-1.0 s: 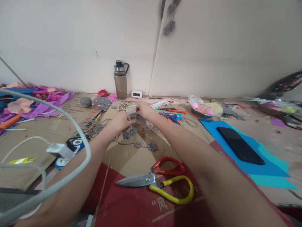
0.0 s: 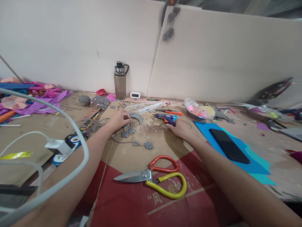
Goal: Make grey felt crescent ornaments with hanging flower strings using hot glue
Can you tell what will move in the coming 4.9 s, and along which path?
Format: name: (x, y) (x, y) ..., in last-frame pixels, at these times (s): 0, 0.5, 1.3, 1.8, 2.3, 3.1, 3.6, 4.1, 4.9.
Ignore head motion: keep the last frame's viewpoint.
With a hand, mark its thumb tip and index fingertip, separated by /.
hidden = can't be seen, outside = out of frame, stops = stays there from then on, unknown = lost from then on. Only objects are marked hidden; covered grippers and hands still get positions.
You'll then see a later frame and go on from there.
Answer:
blue hot glue gun: (167, 119) (160, 110) (145, 111) (145, 111) (145, 111) (142, 111) (143, 110) (150, 111) (138, 117)
right hand: (168, 123)/(174, 125) (162, 119)/(163, 113) (146, 118)/(146, 113) (146, 118)/(145, 113) (145, 116)/(145, 112) (145, 117)/(144, 111) (148, 117)/(144, 108) (151, 117)/(149, 115) (148, 120)/(140, 114)

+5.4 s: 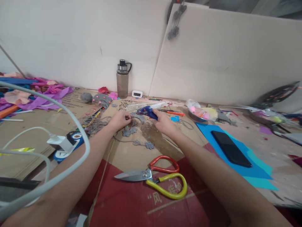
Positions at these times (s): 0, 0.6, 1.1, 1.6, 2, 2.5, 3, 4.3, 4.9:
blue hot glue gun: (147, 112) (143, 122) (149, 112) (148, 111) (152, 110) (150, 111) hidden (150, 110) (148, 110)
right hand: (151, 118)/(148, 111) (153, 124)/(143, 118) (150, 120)/(149, 112) (152, 118)/(149, 111) (151, 117)/(150, 111) (150, 118)/(150, 117) unknown

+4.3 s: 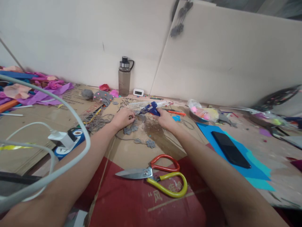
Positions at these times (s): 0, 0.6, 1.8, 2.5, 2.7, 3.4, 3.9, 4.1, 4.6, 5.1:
blue hot glue gun: (151, 109) (149, 108) (151, 109) (152, 109) (154, 110) (158, 106) (170, 114) (168, 116) (178, 120) (178, 120)
left hand: (134, 119)/(134, 120) (133, 118)/(133, 119) (133, 118)/(133, 120) (134, 118)/(134, 120) (135, 119)/(136, 120) (136, 119)/(137, 120) (136, 117)/(136, 118) (135, 111)/(134, 113) (137, 113)/(137, 115) (135, 107)/(135, 102)
right hand: (154, 116)/(153, 110) (152, 115)/(150, 108) (154, 115)/(154, 112) (153, 115)/(154, 113) (153, 114)/(154, 114) (155, 110)/(157, 110) (169, 118)/(172, 120) (168, 114)/(170, 113) (137, 111)/(135, 109) (144, 110)/(143, 111)

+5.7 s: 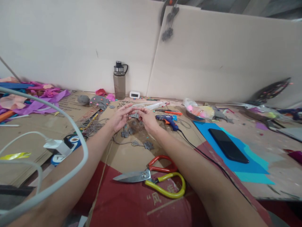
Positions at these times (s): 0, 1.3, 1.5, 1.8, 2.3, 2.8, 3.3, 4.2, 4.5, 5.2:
left hand: (131, 109)/(132, 105) (137, 116)/(136, 119) (138, 116)/(136, 119) (135, 114)/(134, 115) (134, 114)/(134, 115) (135, 113)/(136, 116) (138, 114)/(139, 118) (138, 118)/(140, 110) (137, 109)/(141, 110) (140, 116)/(137, 119)
right hand: (137, 111)/(137, 110) (139, 109)/(140, 111) (137, 110)/(141, 112) (141, 106)/(144, 108) (141, 106)/(143, 108) (143, 102)/(145, 104) (144, 97)/(145, 100) (155, 91)/(156, 94) (155, 91)/(155, 93) (148, 100)/(150, 102)

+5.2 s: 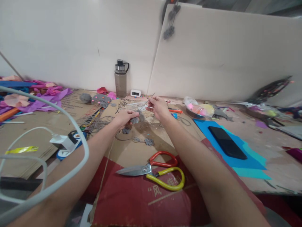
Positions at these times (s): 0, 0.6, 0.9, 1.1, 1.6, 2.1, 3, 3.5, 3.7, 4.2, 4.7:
left hand: (141, 113)/(138, 116) (135, 122)/(130, 125) (135, 123)/(131, 124) (135, 126)/(129, 124) (134, 119)/(133, 118) (130, 114)/(130, 113) (131, 124)/(134, 123) (133, 122)/(134, 120) (133, 122)/(132, 123) (134, 122)/(134, 120) (134, 122)/(134, 120)
right hand: (149, 97)/(151, 100) (138, 108)/(138, 109) (138, 106)/(138, 107) (138, 106)/(138, 107) (137, 109)/(138, 110) (137, 110)/(137, 110) (136, 111)/(137, 110) (136, 111)/(137, 111) (136, 111)/(137, 112) (138, 111)/(139, 109) (140, 113)/(136, 113)

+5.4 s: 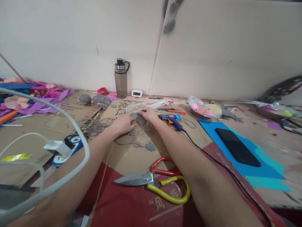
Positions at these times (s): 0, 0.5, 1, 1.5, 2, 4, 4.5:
blue hot glue gun: (172, 120) (172, 120) (170, 118) (159, 108) (151, 110) stops
right hand: (139, 113)/(139, 115) (146, 111)/(143, 109) (172, 123)/(174, 127) (160, 117)/(157, 111) (153, 118)/(152, 112) stops

